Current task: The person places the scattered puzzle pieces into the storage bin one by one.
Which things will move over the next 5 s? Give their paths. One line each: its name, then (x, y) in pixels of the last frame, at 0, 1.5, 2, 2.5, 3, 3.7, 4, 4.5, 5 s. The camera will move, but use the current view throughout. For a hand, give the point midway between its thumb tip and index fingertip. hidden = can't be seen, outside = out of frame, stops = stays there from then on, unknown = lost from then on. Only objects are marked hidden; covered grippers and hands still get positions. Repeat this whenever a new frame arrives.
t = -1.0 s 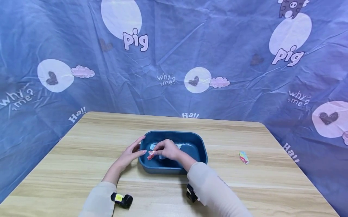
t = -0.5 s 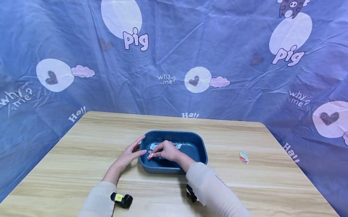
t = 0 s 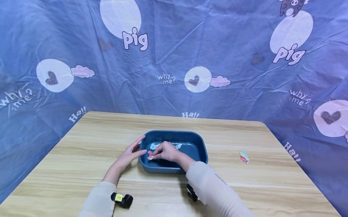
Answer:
right hand: (154, 159) (154, 163) (156, 155) (164, 143) (183, 136) (218, 138) (229, 141) (244, 148) (252, 152)

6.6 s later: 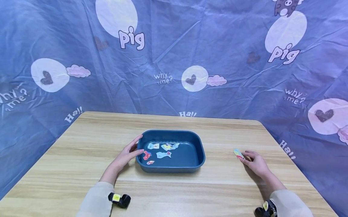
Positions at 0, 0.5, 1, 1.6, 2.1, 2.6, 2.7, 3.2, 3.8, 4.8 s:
blue, yellow and red puzzle piece: (239, 155) (239, 154) (239, 154) (239, 153) (235, 147) (229, 142) (228, 141) (222, 134) (208, 129) (183, 134)
right hand: (248, 158) (245, 157) (247, 158) (248, 157) (242, 150) (237, 144) (236, 143) (230, 136) (215, 131) (189, 136)

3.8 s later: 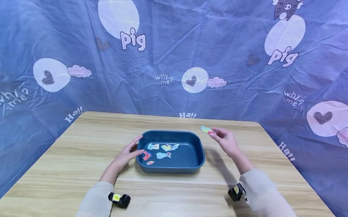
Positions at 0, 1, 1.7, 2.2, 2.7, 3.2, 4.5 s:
blue, yellow and red puzzle piece: (208, 130) (184, 135) (172, 143) (167, 149) (167, 155) (166, 159) (166, 161)
right hand: (215, 132) (189, 136) (178, 144) (172, 150) (172, 155) (172, 159) (169, 160)

